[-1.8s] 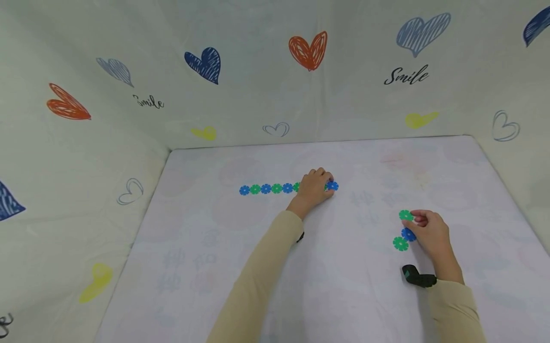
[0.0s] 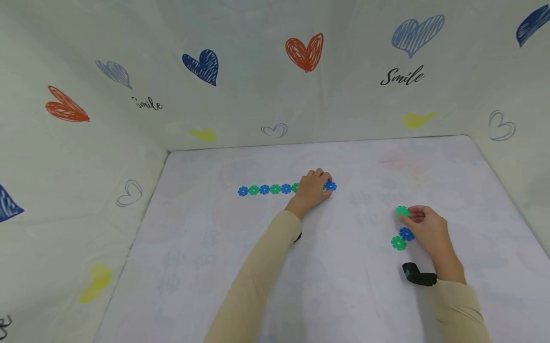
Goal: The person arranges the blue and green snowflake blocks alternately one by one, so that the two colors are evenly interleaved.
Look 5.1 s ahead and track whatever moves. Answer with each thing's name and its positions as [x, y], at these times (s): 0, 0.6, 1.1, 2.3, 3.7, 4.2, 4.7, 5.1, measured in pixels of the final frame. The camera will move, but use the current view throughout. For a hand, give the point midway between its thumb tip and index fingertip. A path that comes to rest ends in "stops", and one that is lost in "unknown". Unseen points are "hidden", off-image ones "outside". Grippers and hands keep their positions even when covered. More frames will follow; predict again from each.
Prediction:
green snowflake block: [402, 212] [373, 199] [354, 193] [343, 185] stops
right hand: [406, 214] [375, 202] [356, 195] [345, 187] [344, 188] [344, 188] [344, 187] [353, 188]

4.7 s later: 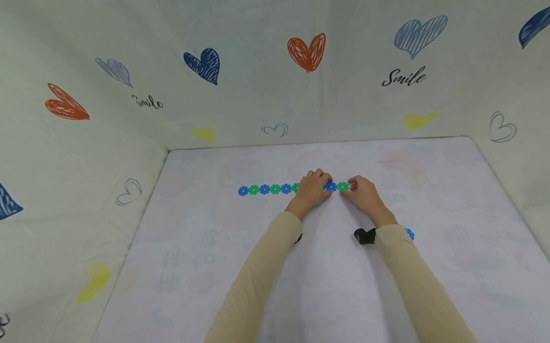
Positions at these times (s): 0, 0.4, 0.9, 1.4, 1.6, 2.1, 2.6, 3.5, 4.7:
right hand: [344, 187] [354, 188] [379, 204] [410, 223] [414, 227] [417, 236] [414, 237] stops

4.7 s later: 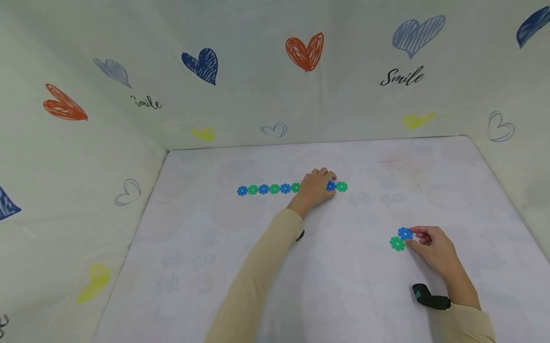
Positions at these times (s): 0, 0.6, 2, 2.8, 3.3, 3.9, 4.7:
blue snowflake block: [405, 233] [405, 234] [405, 233] [406, 233] [408, 232] [407, 230] [375, 203]
right hand: [411, 237] [411, 237] [410, 238] [413, 238] [414, 236] [414, 233] [380, 203]

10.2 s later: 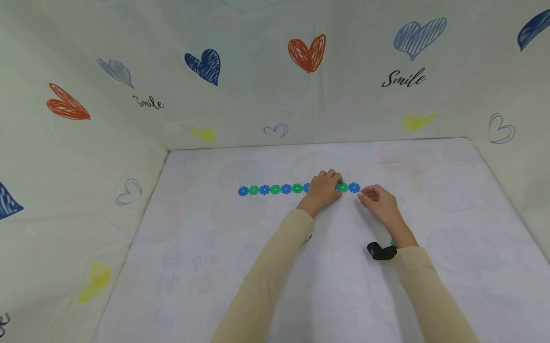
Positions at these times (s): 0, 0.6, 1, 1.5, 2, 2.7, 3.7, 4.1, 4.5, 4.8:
left hand: [340, 187] [340, 187] [340, 187] [340, 187] [341, 187] [340, 187] [342, 185] [345, 186] [351, 187] [353, 188]
right hand: [362, 194] [389, 217] [401, 235] [406, 247] stops

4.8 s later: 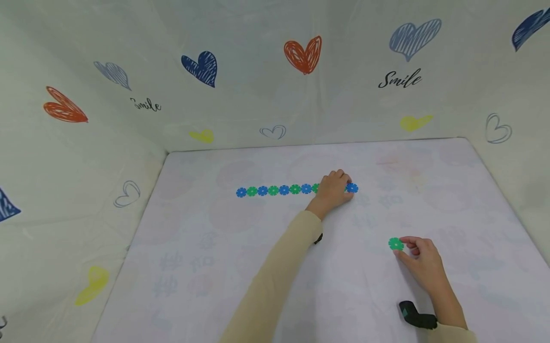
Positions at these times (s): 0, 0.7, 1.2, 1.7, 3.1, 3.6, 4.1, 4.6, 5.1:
green snowflake block: [396, 244] [396, 244] [396, 244] [396, 244] [384, 218] [374, 200] [369, 191] [366, 189] [365, 188]
right hand: [401, 249] [401, 249] [400, 249] [401, 249] [387, 222] [376, 203] [372, 193] stops

